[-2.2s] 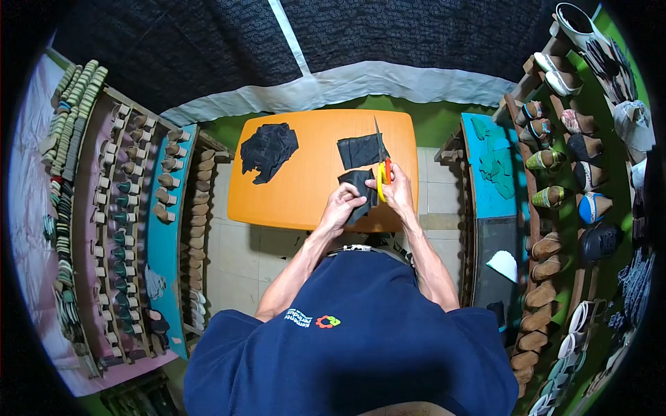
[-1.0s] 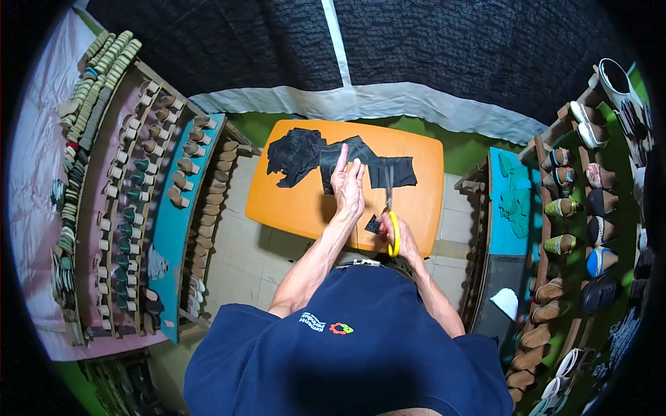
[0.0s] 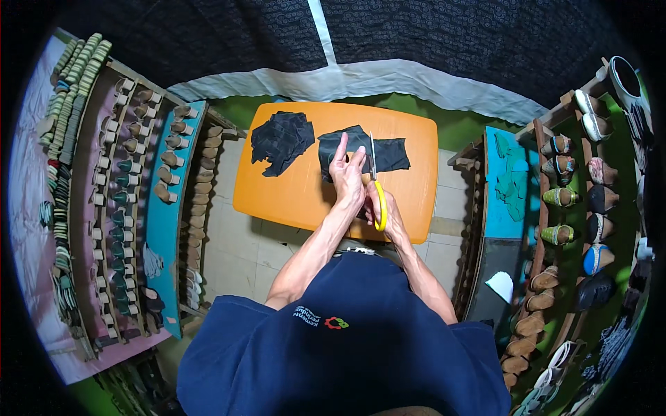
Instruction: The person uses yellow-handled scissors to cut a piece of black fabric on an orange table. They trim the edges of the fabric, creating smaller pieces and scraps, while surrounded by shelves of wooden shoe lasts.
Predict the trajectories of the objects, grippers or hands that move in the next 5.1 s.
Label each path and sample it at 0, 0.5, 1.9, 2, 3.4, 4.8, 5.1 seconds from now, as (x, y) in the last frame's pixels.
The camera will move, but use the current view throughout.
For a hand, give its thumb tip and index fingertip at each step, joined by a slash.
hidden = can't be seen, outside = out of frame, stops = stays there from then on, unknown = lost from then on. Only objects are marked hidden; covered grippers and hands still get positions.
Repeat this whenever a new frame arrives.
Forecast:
yellow-handled scissors: (376, 182) (380, 187) (378, 185) (378, 185) (376, 193) (384, 190) (379, 199)
black fabric workpiece: (341, 152) (340, 146) (340, 155) (340, 155) (344, 151) (353, 167) (343, 163)
left hand: (364, 149)/(345, 133) (362, 153)/(349, 131) (366, 160)/(352, 139) (366, 160)/(352, 139) (362, 159)/(357, 136) (374, 177)/(370, 149) (360, 159)/(358, 148)
right hand: (369, 183)/(368, 202) (374, 189)/(381, 212) (375, 186)/(376, 210) (374, 186)/(375, 210) (367, 201)/(377, 217) (374, 197)/(384, 216) (374, 206)/(382, 223)

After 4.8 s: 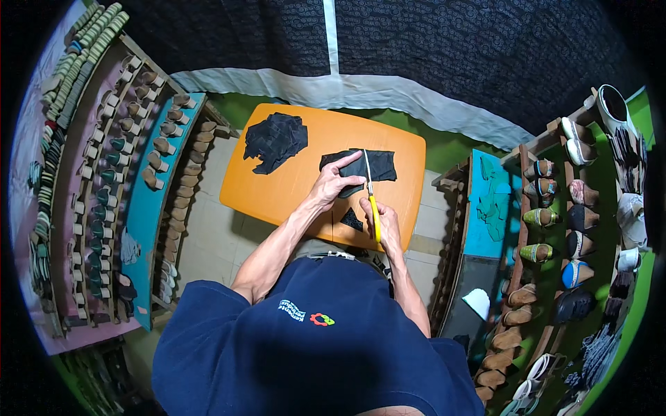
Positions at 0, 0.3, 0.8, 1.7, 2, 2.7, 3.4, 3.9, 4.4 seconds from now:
yellow-handled scissors: (371, 196) (365, 204) (368, 207) (366, 208) (364, 208) (384, 195) (368, 210) (358, 215) (358, 213)
black fabric workpiece: (344, 171) (335, 166) (340, 165) (344, 172) (343, 173) (350, 192) (340, 165) (334, 184) (336, 186)
left hand: (364, 181)/(362, 155) (352, 164)/(351, 153) (352, 178)/(354, 155) (354, 193)/(356, 154) (352, 194)/(354, 153) (352, 185)/(352, 168) (345, 174)/(348, 162) (339, 187)/(342, 182) (338, 192)/(342, 187)
right hand: (361, 200)/(368, 220) (360, 209)/(366, 228) (363, 213)/(367, 231) (361, 214)/(364, 231) (359, 214)/(363, 232) (354, 204)/(368, 203) (359, 215)/(357, 227) (353, 221)/(355, 234) (354, 221)/(357, 236)

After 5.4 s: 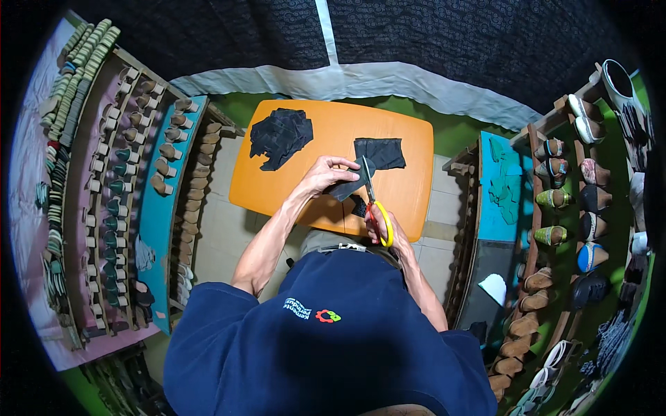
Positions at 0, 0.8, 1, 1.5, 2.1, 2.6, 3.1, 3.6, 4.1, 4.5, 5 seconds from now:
black fabric workpiece: (349, 182) (350, 179) (347, 177) (346, 180) (342, 169) (342, 158) (348, 149) (350, 150) (351, 151) (350, 153) (344, 163)
left hand: (355, 178)/(357, 169) (354, 177)/(358, 161) (353, 176)/(357, 159) (349, 180)/(355, 165) (336, 161)/(336, 154) (344, 164)/(342, 145) (358, 165)/(355, 142) (359, 165)/(357, 142) (358, 168)/(357, 144) (357, 171)/(356, 149) (346, 168)/(354, 151)
right hand: (372, 203)/(369, 221) (370, 202)/(376, 222) (370, 204)/(376, 223) (368, 208)/(377, 225) (378, 204)/(387, 222) (369, 206)/(371, 221) (361, 206)/(368, 221) (361, 206)/(372, 223) (362, 208)/(373, 224) (363, 206)/(370, 222) (365, 215)/(375, 229)

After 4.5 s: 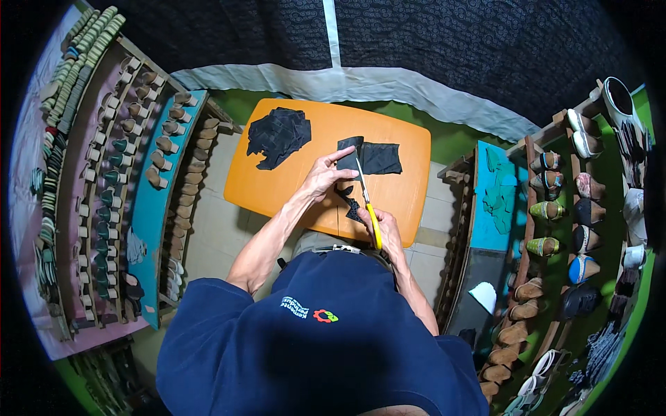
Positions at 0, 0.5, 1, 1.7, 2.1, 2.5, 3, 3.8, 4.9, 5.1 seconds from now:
black fabric workpiece: (349, 156) (341, 166) (341, 168) (342, 169) (342, 171) (346, 174) (348, 174) stops
left hand: (355, 175)/(354, 152) (344, 171)/(352, 154) (345, 178)/(355, 158) (347, 175)/(354, 159) (342, 181)/(354, 162) (345, 186)/(357, 166) (346, 179)/(357, 162) stops
right hand: (359, 210)/(364, 226) (360, 219)/(369, 233) stops

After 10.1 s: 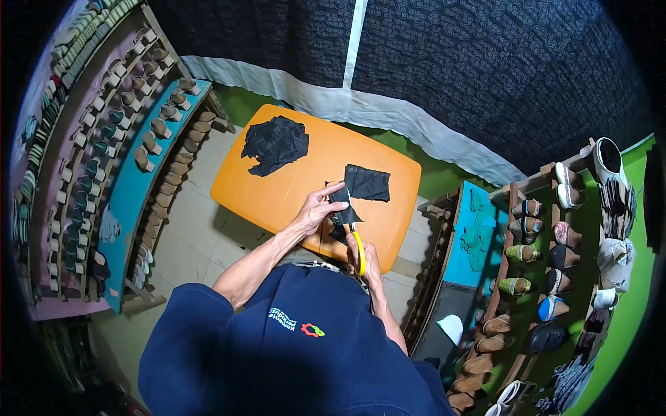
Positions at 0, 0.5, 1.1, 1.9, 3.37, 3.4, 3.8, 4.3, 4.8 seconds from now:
yellow-handled scissors: (353, 229) (354, 230) (355, 233) (324, 252) (321, 258) (321, 256) (319, 267) (317, 314) (332, 353)
black fabric workpiece: (339, 200) (343, 206) (343, 211) (286, 201) (270, 161) stops
left hand: (345, 206)/(344, 185) (346, 212)/(347, 189) (346, 221)/(349, 197) (284, 202)/(273, 177) (263, 157)/(265, 154) (263, 154)/(266, 151) (276, 138)/(278, 126) (338, 234)/(348, 219) (330, 291)/(337, 288)
right hand: (347, 235)/(352, 254) (346, 234)/(347, 251) (344, 237)/(344, 250) (322, 261)/(341, 264) (314, 258)/(323, 273) (314, 258)/(323, 273) (311, 267)/(318, 284) (310, 309)/(309, 326) (324, 352)/(323, 363)

